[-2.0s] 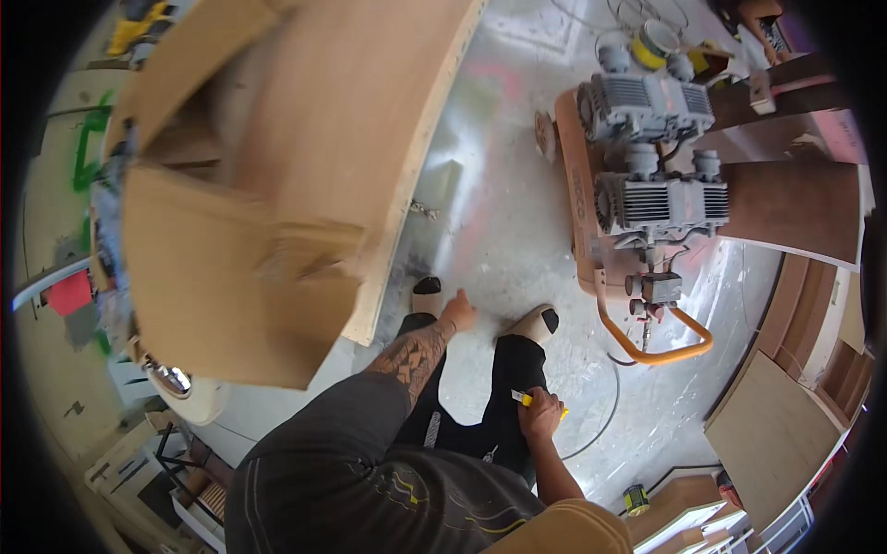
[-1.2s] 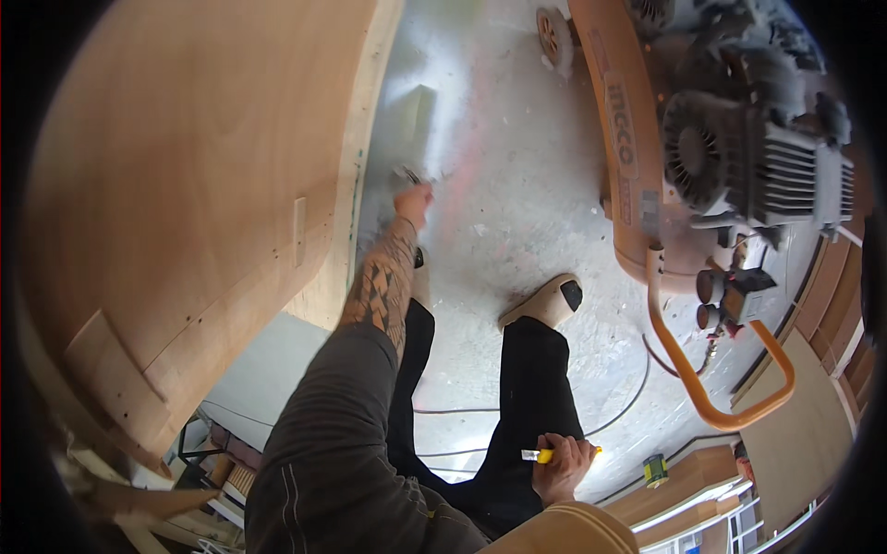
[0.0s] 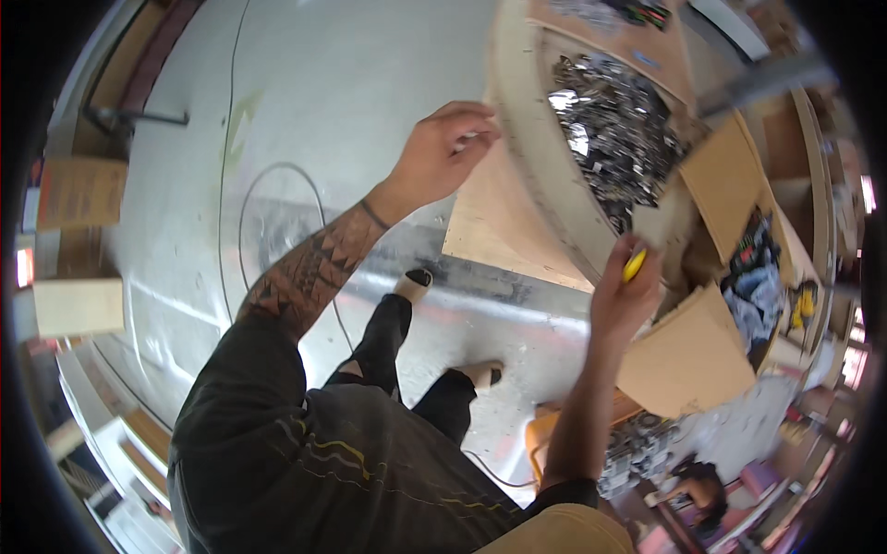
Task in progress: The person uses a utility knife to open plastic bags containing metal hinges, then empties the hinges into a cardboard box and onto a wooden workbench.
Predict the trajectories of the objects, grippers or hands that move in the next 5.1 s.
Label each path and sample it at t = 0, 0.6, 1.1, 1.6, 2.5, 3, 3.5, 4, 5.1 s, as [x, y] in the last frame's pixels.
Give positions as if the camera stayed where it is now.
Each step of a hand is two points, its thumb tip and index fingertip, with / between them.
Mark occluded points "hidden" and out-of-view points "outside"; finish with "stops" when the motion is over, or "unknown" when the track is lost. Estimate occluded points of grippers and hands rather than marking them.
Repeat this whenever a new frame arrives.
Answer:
yellow utility knife: [633, 265] hidden hidden [591, 229] [577, 241] [640, 220] [689, 42] [613, 143] [680, 79]
small clear screw packet: hidden [449, 224] hidden hidden outside hidden hidden hidden hidden
black plastic hinge bag: hidden hidden hidden hidden hidden hidden outside [582, 87] [605, 144]
left hand: [479, 142]/[486, 137] [447, 259]/[446, 261] [442, 251]/[439, 245] [374, 245]/[376, 246] outside outside outside [625, 92]/[631, 101] [717, 87]/[707, 109]
right hand: [612, 250]/[622, 245] [641, 206]/[656, 210] [631, 204]/[644, 206] [587, 225]/[591, 216] [557, 235]/[576, 218] [652, 204]/[652, 209] [678, 21]/[695, 42] [615, 100]/[614, 112] [628, 182]/[622, 183]

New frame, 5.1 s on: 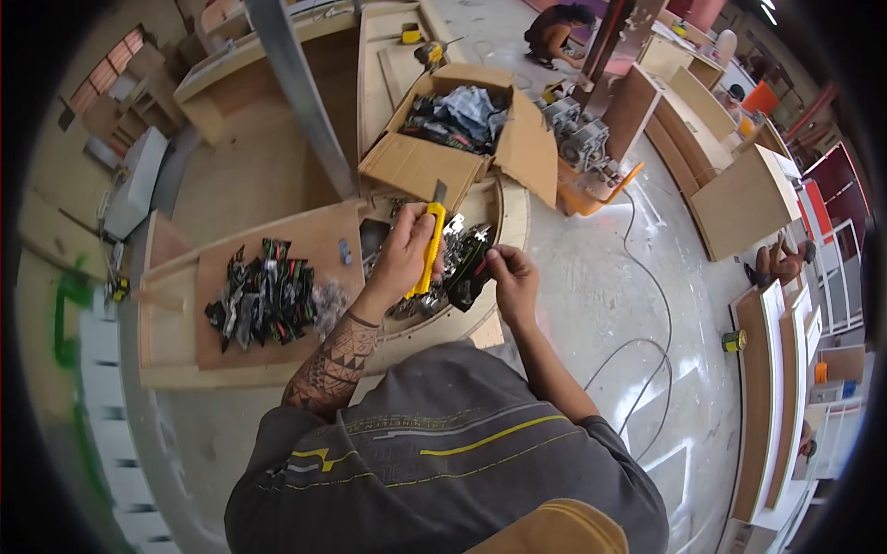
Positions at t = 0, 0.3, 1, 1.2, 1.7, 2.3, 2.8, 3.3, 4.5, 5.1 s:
yellow utility knife: [431, 242] [444, 283] [443, 277] [443, 271] [337, 250] [433, 256] [415, 274] [410, 260] [384, 254] [297, 308]
black plastic hinge bag: [468, 273] [467, 281] [463, 294] [464, 294] [479, 283] [471, 262] [469, 281] [457, 284] [489, 242] hidden
left hand: [429, 216]/[437, 218] [449, 302]/[442, 284] [444, 286]/[432, 283] [444, 282]/[430, 278] [342, 261]/[334, 261] [453, 267]/[446, 264] [427, 278]/[423, 270] [425, 264]/[419, 267] [391, 264]/[378, 262] [302, 303]/[297, 311]
right hand: [490, 253]/[487, 255] [483, 259]/[482, 259] [473, 273]/[472, 267] [474, 274]/[473, 268] [505, 243]/[505, 241] [488, 239]/[483, 243] [485, 239]/[476, 245] [477, 248]/[472, 251] [493, 258]/[494, 259] [464, 145]/[466, 139]

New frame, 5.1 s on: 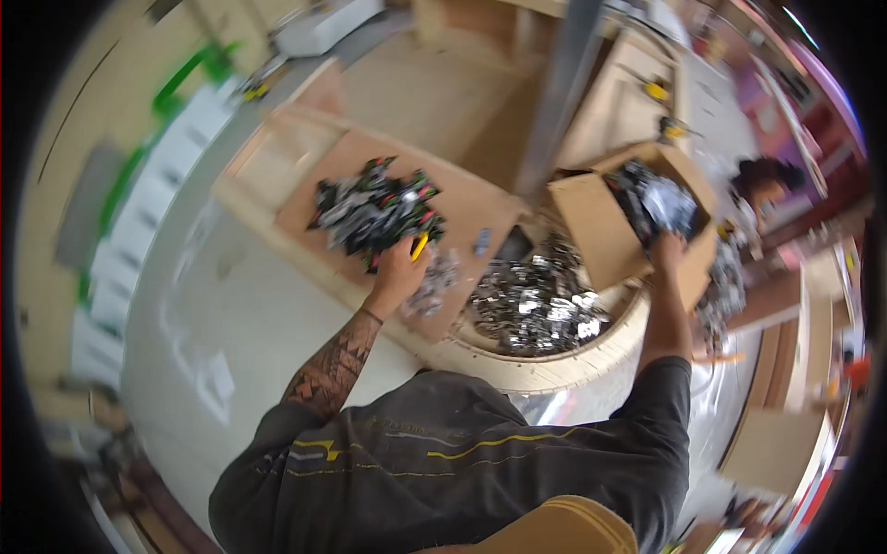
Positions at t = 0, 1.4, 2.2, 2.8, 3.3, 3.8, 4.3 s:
yellow utility knife: [419, 247] [508, 297] [549, 298] [546, 323] [557, 315] [566, 329] [558, 318]
black plastic hinge bag: hidden [535, 303] [556, 345] [551, 349] [554, 359] [570, 364] [568, 357]
left hand: [426, 247]/[416, 248] [510, 322]/[515, 294] [547, 303]/[546, 285] [540, 330]/[529, 314] [542, 314]/[535, 298] [558, 334]/[545, 318] [550, 324]/[541, 308]
right hand: [656, 232]/[661, 228] [556, 282]/[547, 283] [582, 329]/[578, 328] [575, 331]/[576, 329] [584, 343]/[586, 340] [611, 346]/[611, 346] [601, 341]/[604, 340]

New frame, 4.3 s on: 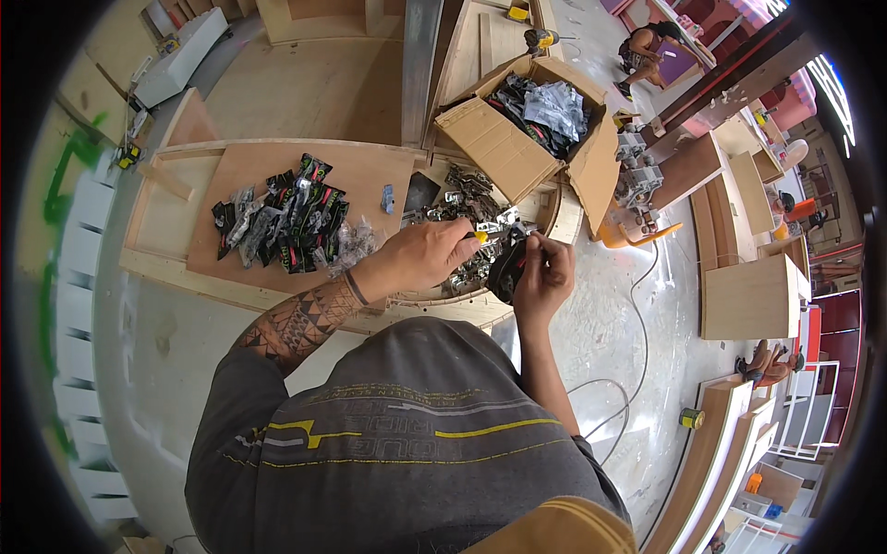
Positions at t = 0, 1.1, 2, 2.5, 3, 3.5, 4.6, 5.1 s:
yellow utility knife: [481, 237] [464, 221] [405, 220] [329, 192] [347, 180] [427, 172] [229, 220] [188, 264]
black plastic hinge bag: [507, 269] [473, 276] [453, 257] [439, 272] [500, 246] [584, 133] hidden hidden
black plastic hinge bag: hidden hidden hidden hidden hidden hidden [241, 205] [202, 242]
metal hinge: hidden hidden [436, 225] [366, 211] [377, 208] hidden hidden hidden
left hand: [476, 245]/[460, 235] [470, 231]/[466, 226] [427, 226]/[425, 230] [349, 189]/[348, 194] [367, 179]/[368, 186] [439, 175]/[435, 182] [237, 221]/[229, 228] [205, 247]/[205, 257]
right hand: [531, 241]/[533, 239] [508, 236]/[498, 239] [490, 235]/[467, 236] [439, 269]/[449, 261] [500, 248]/[502, 241] [580, 140]/[590, 132] [582, 173]/[589, 174] [553, 153]/[559, 147]

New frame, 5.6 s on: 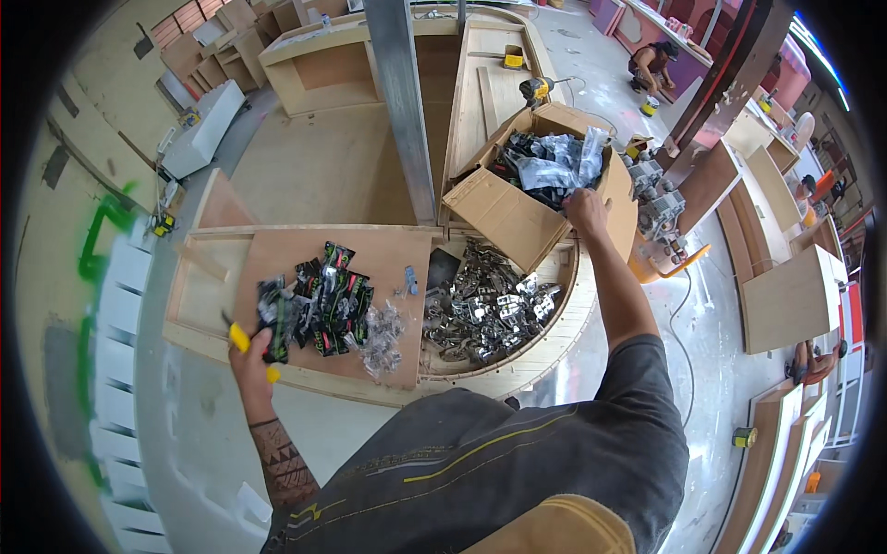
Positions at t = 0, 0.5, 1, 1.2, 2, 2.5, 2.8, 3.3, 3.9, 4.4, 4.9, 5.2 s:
yellow utility knife: [243, 342] [460, 312] [479, 310] [470, 318] [494, 315] [458, 253] [504, 297] [480, 303] [470, 306] [475, 323] [461, 329] [451, 319]
black plastic hinge bag: [274, 321] [495, 329] [482, 349] [499, 330] [504, 336] [533, 328] [522, 334] [518, 325] [506, 336] [494, 356] [478, 358] [495, 329]
left hand: [266, 330]/[265, 323] [479, 332]/[476, 319] [499, 324]/[490, 306] [482, 324]/[475, 303] [492, 328]/[483, 311] [462, 276]/[453, 259] [522, 312]/[514, 303] [496, 306]/[495, 307] [485, 315]/[480, 307] [488, 337]/[484, 334] [484, 342]/[480, 337] [475, 318]/[476, 313]
right hand: [570, 200]/[577, 201] [524, 296]/[509, 293] [514, 320]/[516, 325] [522, 310]/[528, 313] [524, 316]/[527, 314] [581, 309]/[578, 314] [555, 304]/[554, 302] [516, 312]/[518, 324] [523, 311]/[503, 308] [506, 319]/[501, 323] [493, 318]/[492, 321] [512, 310]/[498, 316]

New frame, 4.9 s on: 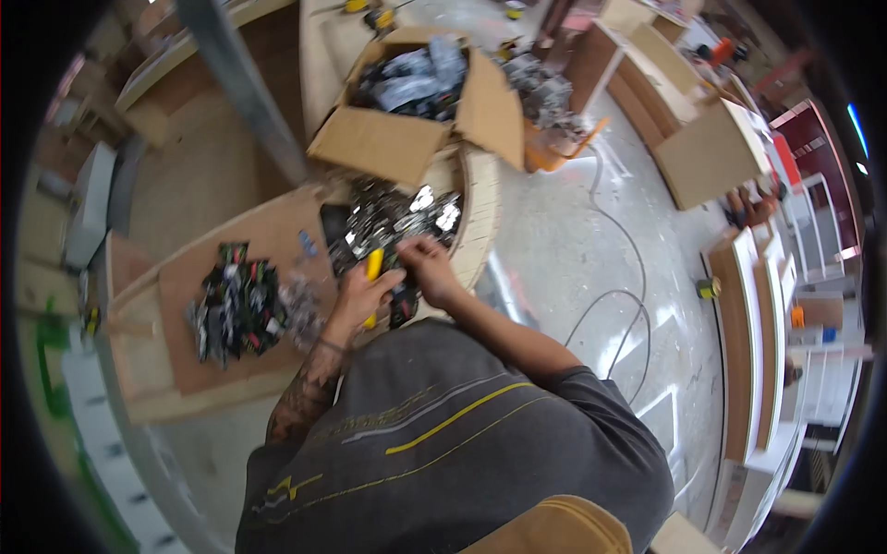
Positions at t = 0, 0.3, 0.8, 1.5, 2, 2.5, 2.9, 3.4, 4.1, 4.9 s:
yellow utility knife: [373, 269] [359, 263] [277, 253] [233, 254] [203, 293] [333, 255] [354, 263] [288, 357] [199, 324] [338, 258]
black plastic hinge bag: [402, 291] [407, 256] [390, 265] [356, 270] [306, 248] [497, 171] [467, 92] hidden hidden hidden
metal hinge: hidden [376, 255] [303, 240] [268, 242] [223, 273] [365, 257] hidden hidden hidden hidden
left hand: [401, 272]/[396, 269] [381, 252]/[381, 247] [282, 229]/[289, 235] [245, 238]/[247, 236] [211, 275]/[211, 269] [352, 254]/[348, 244] [369, 265]/[363, 254] [298, 340]/[294, 334] [208, 313]/[209, 312] [357, 276]/[358, 256]
right hand: [402, 246]/[402, 249] [416, 229]/[406, 242] [407, 245]/[410, 259] [371, 267]/[372, 263] [329, 252]/[317, 236] [506, 182]/[503, 180] [487, 108]/[483, 96] [449, 118]/[454, 115] [499, 127]/[503, 112] [382, 302]/[377, 271]

